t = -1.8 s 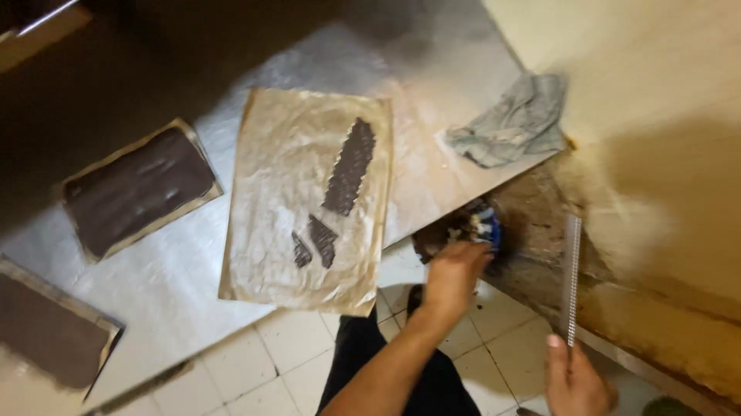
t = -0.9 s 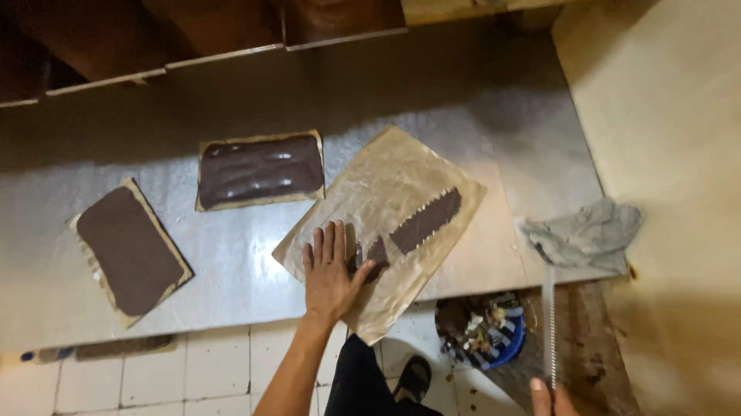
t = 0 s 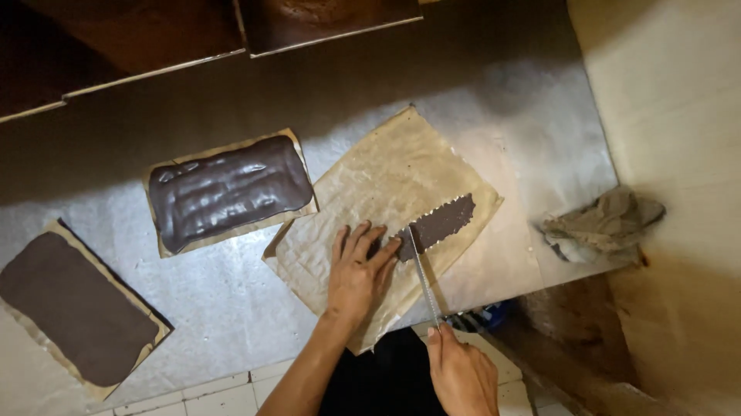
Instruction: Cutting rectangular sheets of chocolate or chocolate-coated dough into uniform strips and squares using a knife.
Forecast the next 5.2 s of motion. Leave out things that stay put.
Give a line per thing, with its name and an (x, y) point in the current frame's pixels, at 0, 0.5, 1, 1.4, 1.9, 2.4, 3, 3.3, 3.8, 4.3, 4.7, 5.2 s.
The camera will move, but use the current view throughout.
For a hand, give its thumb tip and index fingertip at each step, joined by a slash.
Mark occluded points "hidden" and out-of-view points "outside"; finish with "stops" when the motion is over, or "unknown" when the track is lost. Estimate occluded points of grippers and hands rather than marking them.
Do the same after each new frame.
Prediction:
long serrated knife: (426, 287) (422, 285) (422, 292) (421, 308) (420, 323) (421, 289) (419, 305) (425, 324) (468, 277) (450, 280) (451, 276) (459, 291)
left hand: (395, 262)/(397, 241) (401, 262)/(400, 242) (402, 260)/(401, 241) (401, 261)/(400, 241) (400, 261)/(400, 240) (401, 260)/(399, 241) (401, 261)/(399, 241) (401, 263)/(399, 242) (422, 271)/(415, 247) (424, 265)/(415, 247) stops
right hand: (433, 337)/(442, 336) (428, 333)/(434, 343) (426, 340)/(430, 356) (426, 358)/(428, 375) (427, 374)/(428, 389) (425, 336)/(427, 349) (421, 354)/(424, 371) (434, 379)/(437, 386) (477, 331)/(480, 328) (475, 320)/(484, 331) (477, 313)/(489, 331) (483, 333)/(491, 345)

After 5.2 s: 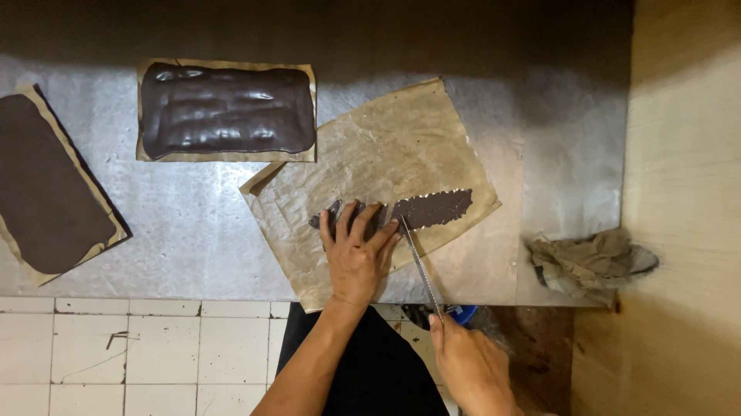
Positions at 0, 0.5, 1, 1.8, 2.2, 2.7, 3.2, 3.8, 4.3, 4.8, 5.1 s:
long serrated knife: (425, 276) (433, 289) (424, 261) (429, 291) (445, 288) (428, 267) (419, 261) (407, 259) (396, 281) (408, 276) (403, 252)
left hand: (399, 238)/(395, 222) (398, 236)/(394, 220) (398, 236)/(395, 222) (398, 234)/(395, 221) (397, 225)/(391, 200) (395, 236)/(391, 215) (395, 232)/(398, 208) (387, 235)/(398, 207) stops
right hand: (436, 323)/(440, 336) (442, 335)/(448, 342) (434, 302)/(441, 326) (443, 335)/(446, 347) (455, 338)/(457, 344) (434, 317)/(436, 322) (419, 305)/(420, 326) (399, 307)/(395, 329) (388, 326)/(378, 349) (396, 322)/(390, 341) (397, 294)/(392, 309)

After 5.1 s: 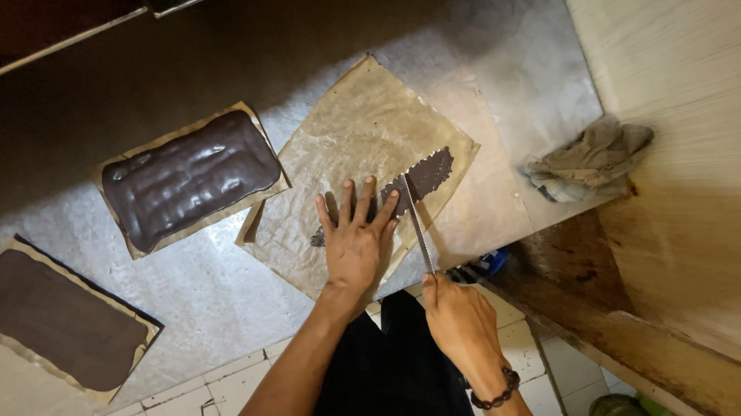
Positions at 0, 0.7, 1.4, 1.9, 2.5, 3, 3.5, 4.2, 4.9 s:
long serrated knife: (420, 237) (418, 254) (440, 260) (422, 230) (429, 230) (433, 224) (440, 229) (439, 219) (434, 218)
left hand: (396, 222)/(394, 192) (395, 221)/(392, 191) (397, 221)/(391, 193) (401, 222)/(393, 194) (401, 215)/(389, 188) (399, 211)/(385, 186) stops
right hand: (430, 279)/(432, 293) (425, 302)/(428, 325) (445, 311)/(446, 325) (431, 274)/(435, 286) (446, 271)/(453, 285) (456, 263)/(469, 273) (466, 269)/(478, 282) (466, 257)/(481, 270) (458, 252)/(475, 271)

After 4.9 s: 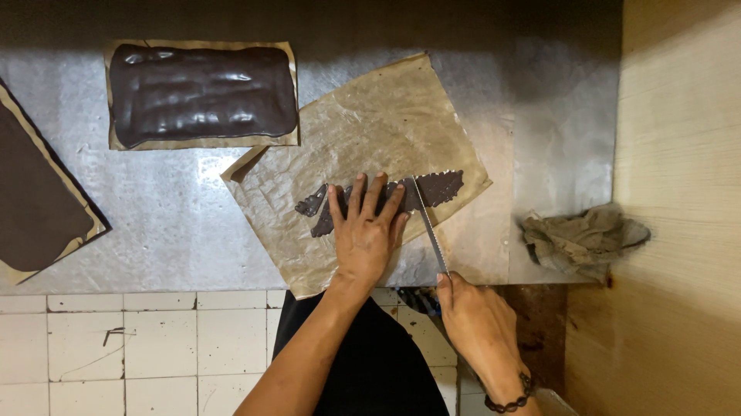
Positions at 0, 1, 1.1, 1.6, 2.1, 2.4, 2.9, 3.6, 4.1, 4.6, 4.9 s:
long serrated knife: (433, 237) (436, 265) (437, 270) (435, 238) (432, 244) (436, 264) (441, 241) (429, 236) (416, 259) (426, 259) (422, 237)
right hand: (444, 278)/(451, 302) (446, 312)/(453, 334) (448, 312)/(454, 331) (445, 281)/(452, 301) (441, 291)/(445, 310) (448, 309)/(454, 329) (447, 285)/(447, 305) (425, 280)/(424, 308) (408, 306)/(401, 325) (416, 306)/(410, 333) (414, 278)/(411, 299)

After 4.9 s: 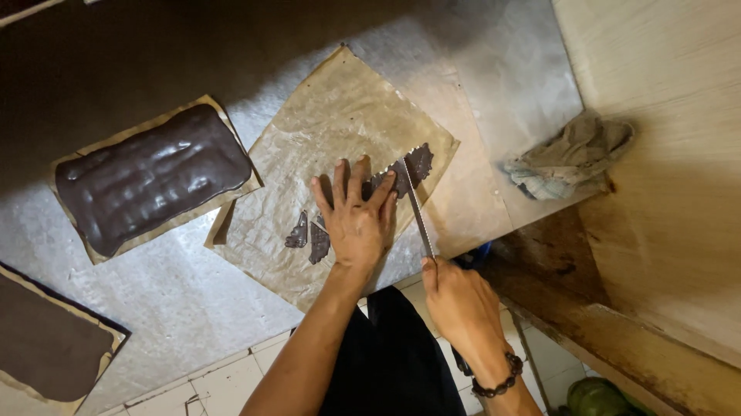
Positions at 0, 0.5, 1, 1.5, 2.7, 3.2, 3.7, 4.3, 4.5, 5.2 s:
long serrated knife: (421, 222) (420, 234) (422, 254) (425, 224) (417, 244) (454, 242) (449, 240) (450, 220) (452, 216) (461, 232)
left hand: (395, 195)/(390, 172) (396, 194)/(392, 173) (396, 194)/(391, 173) (394, 194)/(390, 171) (392, 191)/(387, 169) (402, 183)/(393, 160) (415, 205)/(408, 186) (418, 205)/(409, 189) stops
right hand: (428, 264)/(434, 283) (426, 279)/(428, 298) (429, 300)/(431, 325) (432, 269)/(437, 288) (424, 290)/(428, 314) (459, 294)/(458, 305) (462, 290)/(468, 301) (477, 256)/(491, 264) (480, 255)/(492, 260) (488, 273)/(502, 290)

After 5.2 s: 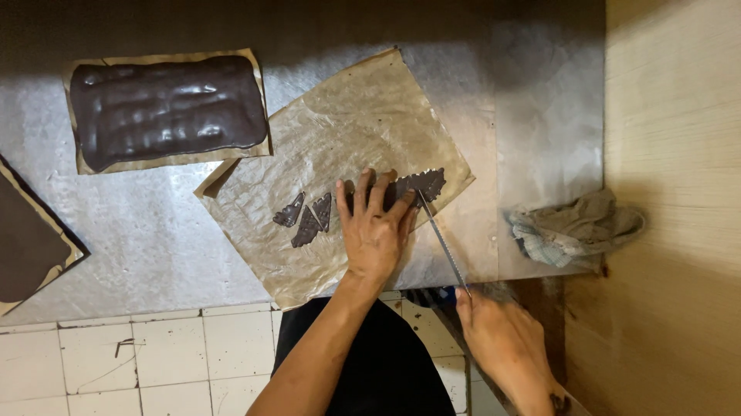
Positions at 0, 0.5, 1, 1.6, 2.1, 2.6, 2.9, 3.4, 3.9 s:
long serrated knife: (447, 250) (453, 239) (445, 234) (455, 262) (455, 243) (440, 226) (435, 223) (429, 246) (441, 224)
left hand: (416, 208)/(409, 196) (416, 209)/(409, 196) (416, 208)/(410, 194) (417, 206)/(410, 192) (415, 205)/(409, 186) (418, 193)/(420, 172) (420, 189)/(420, 168) stops
right hand: (461, 296)/(470, 318) (468, 284)/(480, 302) (458, 276)/(468, 293) (471, 307)/(481, 328) (463, 287)/(467, 310) (443, 269)/(445, 293) (434, 267)/(431, 290) (426, 293)/(423, 319) (439, 268)/(436, 287)

